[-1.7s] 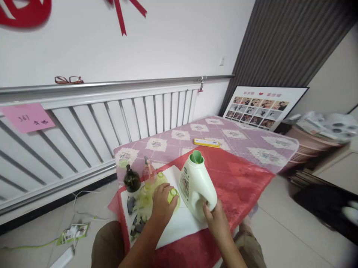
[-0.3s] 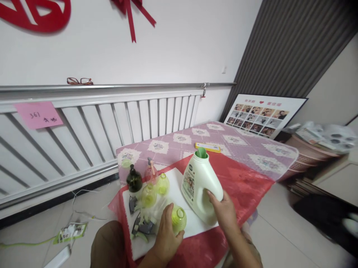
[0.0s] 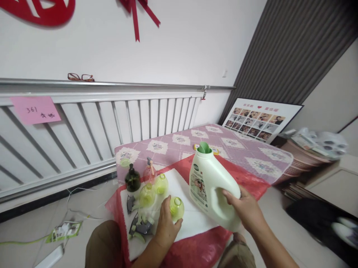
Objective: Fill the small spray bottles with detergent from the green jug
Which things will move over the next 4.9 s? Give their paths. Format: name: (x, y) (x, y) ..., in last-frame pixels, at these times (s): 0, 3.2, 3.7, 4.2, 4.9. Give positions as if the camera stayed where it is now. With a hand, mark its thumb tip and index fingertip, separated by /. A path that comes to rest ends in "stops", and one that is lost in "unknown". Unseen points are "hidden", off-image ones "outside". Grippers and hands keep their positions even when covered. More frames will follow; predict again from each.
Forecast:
pale green detergent jug: (214, 190) (233, 207) hidden hidden (231, 203)
small yellow translucent bottle: (176, 208) (174, 196) stops
left hand: (176, 220)/(169, 198) (173, 208)/(166, 191) stops
right hand: (222, 189)/(223, 188) (213, 192)/(217, 191) unknown

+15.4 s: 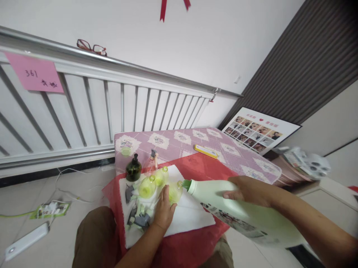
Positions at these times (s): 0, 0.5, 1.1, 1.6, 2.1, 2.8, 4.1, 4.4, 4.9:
pale green detergent jug: (243, 212) (243, 213) (243, 213) (249, 216) (236, 203) (229, 214) (220, 216) stops
left hand: (173, 204)/(168, 186) (173, 204)/(168, 186) (173, 204)/(168, 186) (173, 204)/(167, 186) (173, 204)/(166, 186) (172, 204)/(166, 185) (149, 209)/(148, 193) (131, 213)/(132, 202) (132, 220)/(133, 210)
right hand: (222, 193)/(230, 194) (223, 193)/(230, 193) (222, 193)/(229, 193) (224, 197)/(231, 197) (225, 194)/(225, 194) (214, 213)/(214, 211) unknown

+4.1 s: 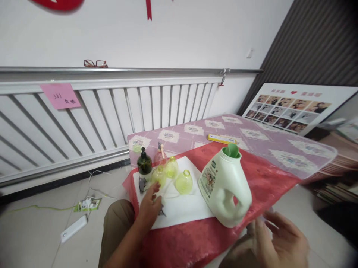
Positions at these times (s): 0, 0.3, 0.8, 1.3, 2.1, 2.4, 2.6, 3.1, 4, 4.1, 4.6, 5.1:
grey trigger spray head: (161, 211) (161, 211) (161, 211) (154, 208) (159, 212) (213, 165) (216, 146) (194, 151) (190, 166) (190, 166) (191, 167) (191, 169)
left hand: (160, 198)/(158, 183) (143, 201)/(144, 191) (145, 207)/(146, 198) (144, 209)/(146, 200) (137, 201)/(138, 195) (158, 199)/(158, 190) (178, 195)/(173, 179) (189, 187)/(179, 170) (188, 186)/(183, 171) stops

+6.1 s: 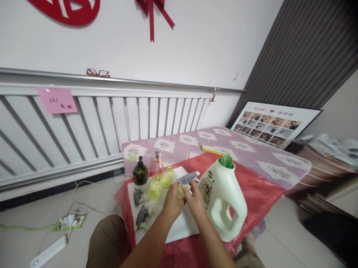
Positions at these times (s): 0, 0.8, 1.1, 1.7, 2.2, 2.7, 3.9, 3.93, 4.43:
small yellow translucent bottle: (181, 192) (181, 193) (180, 194) (181, 194) (184, 196) stops
left hand: (184, 197)/(180, 182) (185, 197)/(183, 184) (185, 198)/(181, 183) (184, 198)/(183, 186) (186, 187)/(181, 178) (185, 187)/(187, 185) (183, 189)/(189, 181) (182, 188)/(189, 181) (177, 195)/(175, 179)

